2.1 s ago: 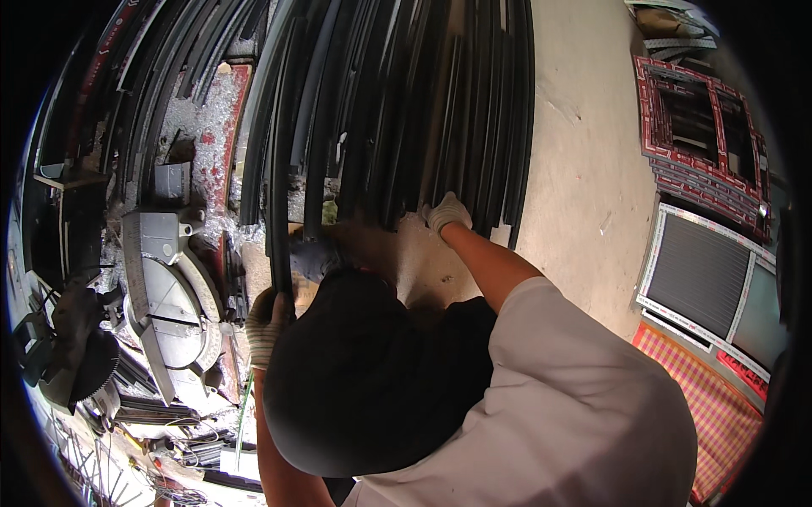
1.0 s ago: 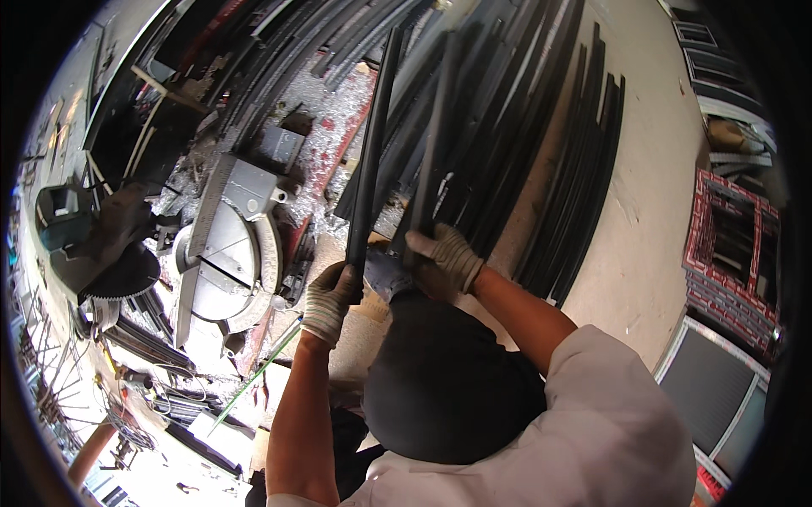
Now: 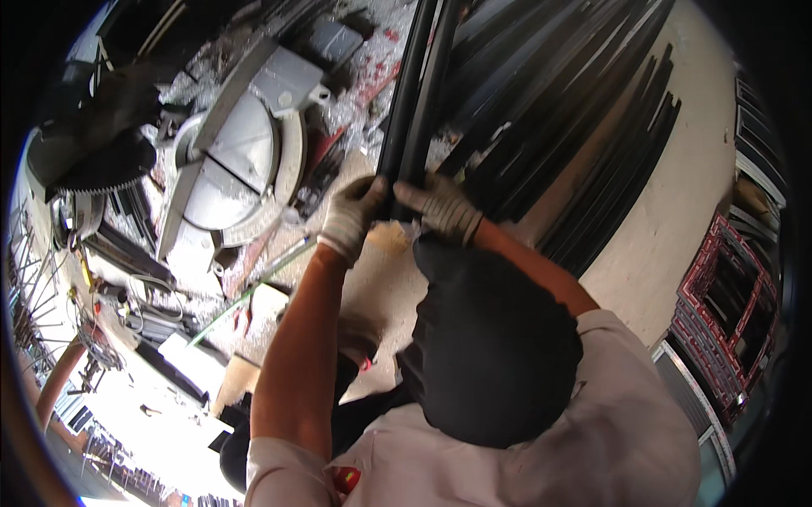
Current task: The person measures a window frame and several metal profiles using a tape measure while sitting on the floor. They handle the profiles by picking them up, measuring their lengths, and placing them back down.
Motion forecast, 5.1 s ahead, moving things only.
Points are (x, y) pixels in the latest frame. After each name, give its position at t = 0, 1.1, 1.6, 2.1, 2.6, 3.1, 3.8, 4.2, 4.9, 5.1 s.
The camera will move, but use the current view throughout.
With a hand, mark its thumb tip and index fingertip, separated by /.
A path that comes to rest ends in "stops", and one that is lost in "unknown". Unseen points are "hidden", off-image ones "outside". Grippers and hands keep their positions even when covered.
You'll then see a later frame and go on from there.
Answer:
long black metal profile: (405, 91) (410, 79) (414, 64) (417, 50) stops
short dark metal profile: (429, 95) (431, 68) (331, 24) (102, 386) (221, 473) (222, 454) (216, 468) (160, 488) hidden (142, 5)
left hand: (384, 181)/(387, 182) (388, 192)/(391, 189) (387, 197)/(374, 174) (104, 361)/(115, 321) (219, 430)/(223, 420) (221, 422)/(225, 412) (220, 452)/(221, 442) (160, 443)/(167, 431) (121, 355)/(139, 309) (213, 359)/(213, 352)
right hand: (399, 187)/(398, 190) (394, 200)/(395, 196) (404, 202)/(403, 180) (193, 327)/(181, 302) (305, 202)/(303, 185) (337, 225)/(337, 213) (291, 286)/(289, 263) (221, 403)/(208, 373) (180, 356)/(185, 307) (273, 172)/(295, 150)

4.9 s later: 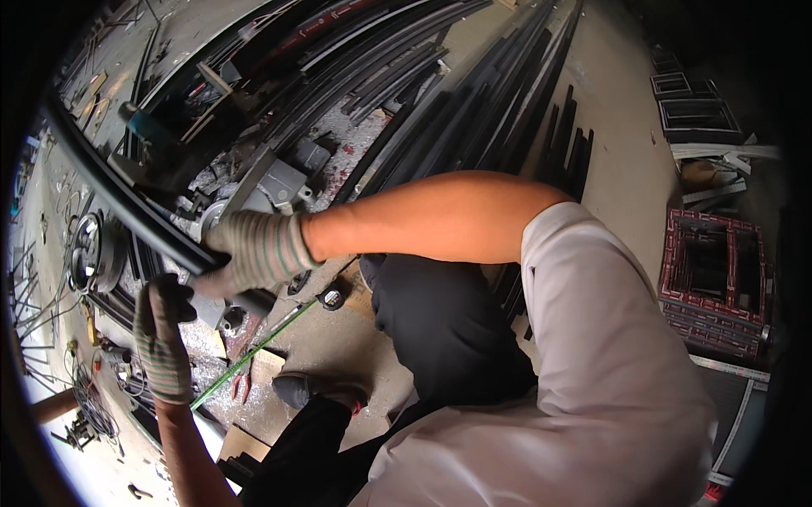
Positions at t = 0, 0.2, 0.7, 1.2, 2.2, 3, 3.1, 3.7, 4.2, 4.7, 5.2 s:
short dark metal profile: (140, 218) (251, 114) (379, 151) (354, 158) (360, 148) (351, 152) stops
black metal profile: hidden hidden hidden hidden hidden hidden hidden (450, 151) (450, 155) (468, 165) (483, 168)
left hand: (157, 289)/(176, 277) (212, 363)/(213, 362) (227, 398)/(226, 394) (219, 396)/(221, 396) (214, 395)/(217, 398) (213, 393)/(217, 399) (208, 399)/(212, 405) (211, 392)/(217, 400) stops
right hand: (205, 292)/(211, 279) (276, 208)/(286, 205) (348, 191)/(352, 201) (328, 184)/(333, 195) (320, 192)/(325, 201) (402, 208)/(407, 207) (399, 208)/(410, 206) (399, 222)/(411, 230) (411, 220)/(423, 231) (442, 218)/(454, 231) (451, 222)/(465, 235)

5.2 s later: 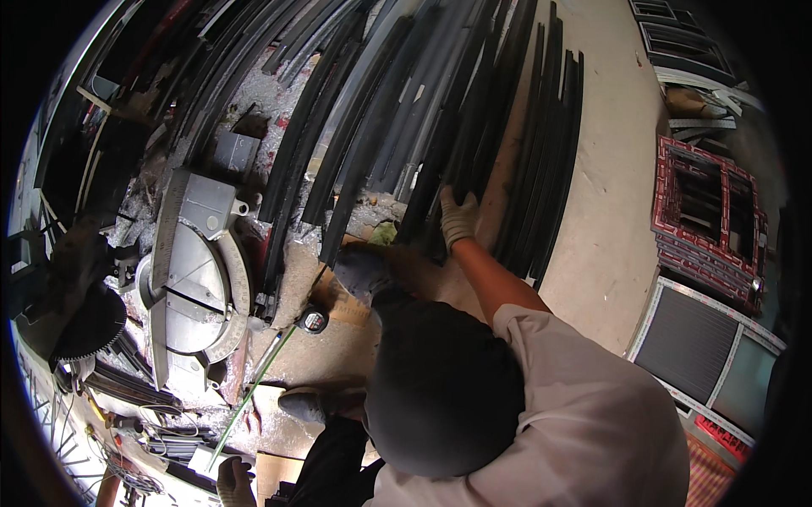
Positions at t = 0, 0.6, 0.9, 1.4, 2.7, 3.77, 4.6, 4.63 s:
black metal profile: (473, 108) (471, 112) (467, 121) (455, 131) (431, 136) hidden hidden hidden
dark grey metal profile: (357, 162) (357, 162) (357, 162) (357, 162) (357, 162) (357, 162) (395, 136) (394, 134)
right hand: (445, 186)/(461, 197) (440, 195)/(451, 209) (437, 201)/(452, 212) (433, 208)/(451, 213) (494, 287)/(501, 287) (349, 226)/(363, 227) (352, 221)/(354, 229) (353, 221)/(354, 229)

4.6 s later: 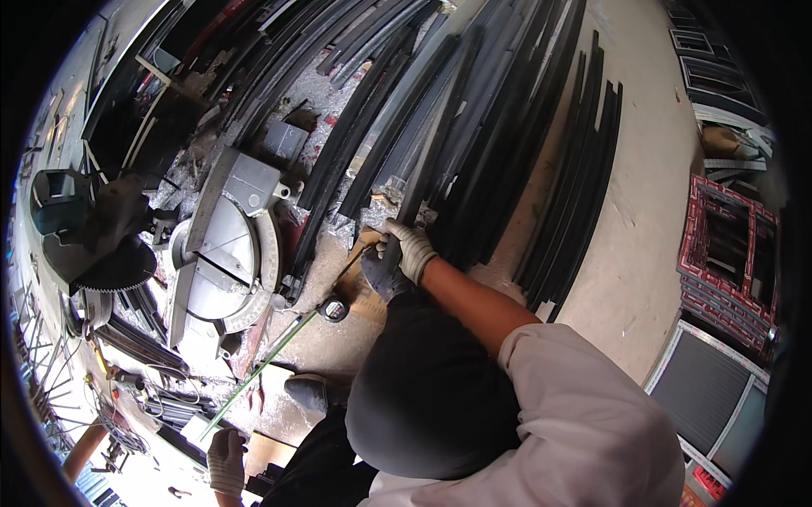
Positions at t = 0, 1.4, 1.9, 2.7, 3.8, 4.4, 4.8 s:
long black metal profile: (329, 189) (329, 189) (329, 189) (329, 189) (333, 192) (351, 163) (364, 157)
dark grey metal profile: (433, 143) (448, 135) (452, 131) (432, 123) (430, 135) stops
dark grey metal channel strip: (436, 144) (451, 137) (454, 133) (437, 124) (437, 135) stops
left hand: (234, 433)/(237, 431) (232, 429)/(239, 431) (229, 430)/(236, 433) (236, 433)/(240, 433) (315, 262)/(300, 239) (319, 256)/(312, 245) (344, 264)/(337, 257)
right hand: (385, 220)/(385, 228) (397, 210)/(397, 222) (402, 207)/(404, 222) (394, 205)/(402, 208) (400, 206)/(407, 216) (397, 207)/(403, 219) (397, 210)/(398, 224)

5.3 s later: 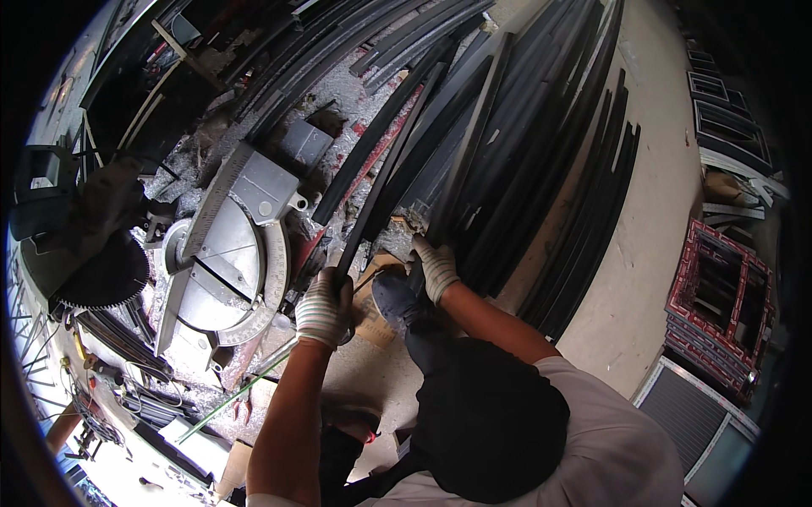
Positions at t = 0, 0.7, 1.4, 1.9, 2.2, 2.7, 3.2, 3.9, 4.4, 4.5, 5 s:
long black metal profile: (383, 175) (396, 171) (394, 178) (371, 177) (366, 185) (349, 200) stops
dark grey metal profile: (463, 155) (457, 155) (412, 176) (425, 172) (428, 171) (186, 230) (128, 296) (28, 253) (143, 385) (151, 385) (184, 397)
dark grey metal channel strip: (467, 156) (460, 156) (416, 178) (428, 173) (431, 172) (190, 225) (130, 291) (34, 250) (150, 386) (156, 384) (188, 397)
left hand: (348, 284)/(337, 273) (365, 269)/(361, 267) (364, 271)/(365, 267) (331, 266)/(318, 254) (346, 269)/(325, 252) (234, 253)/(241, 253) (133, 331)/(143, 328) (170, 349)/(156, 339) (170, 400)/(160, 395) (170, 398)/(161, 392) (183, 420)/(180, 416)
right hand: (415, 235)/(415, 246) (401, 237)/(399, 251) (368, 269)/(374, 276) (383, 256)/(391, 272) (379, 263)/(390, 269) (304, 301)/(308, 285) (214, 318)/(214, 289) (118, 464)/(109, 439) (99, 435)/(127, 378) (71, 348)/(112, 311) (149, 296)/(176, 280)

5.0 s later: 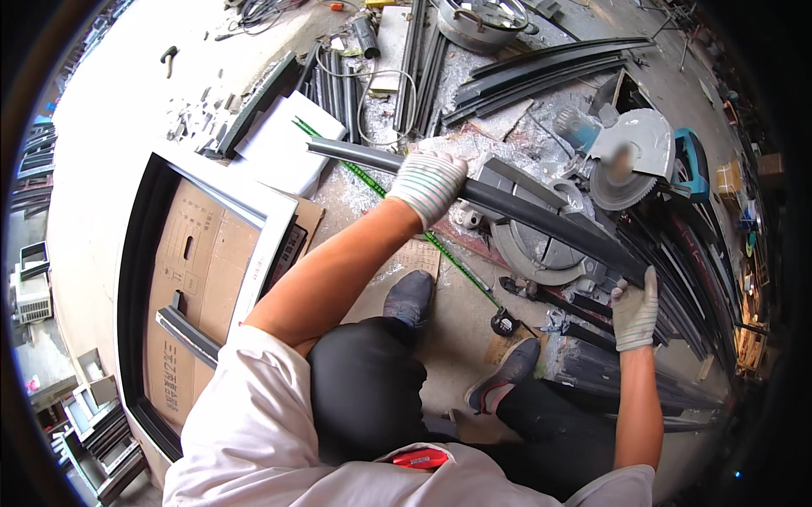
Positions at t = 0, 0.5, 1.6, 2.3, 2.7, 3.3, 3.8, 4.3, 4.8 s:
dark grey metal profile: (510, 207) (519, 232) (508, 240) (506, 244) (493, 252) (485, 232) (501, 228) (505, 231) (523, 282)
dark grey metal channel strip: (515, 214) (523, 238) (511, 247) (509, 250) (501, 259) (498, 285) (534, 322) (573, 366) (554, 383)
left hand: (449, 180)/(449, 175) (415, 170)/(409, 168) (418, 209)/(422, 197) (426, 227)/(435, 210) (450, 250)/(451, 226) (452, 240)/(446, 230) (442, 241)/(436, 238) (435, 248)/(433, 236) (463, 275)/(460, 262)
right hand: (652, 264)/(632, 259) (610, 279)/(600, 267) (598, 282)/(589, 268) (597, 281)/(585, 267) (603, 292)/(589, 281) (604, 294)/(586, 286) (645, 296)/(631, 296) (671, 372)/(659, 374) (631, 404)/(617, 409)

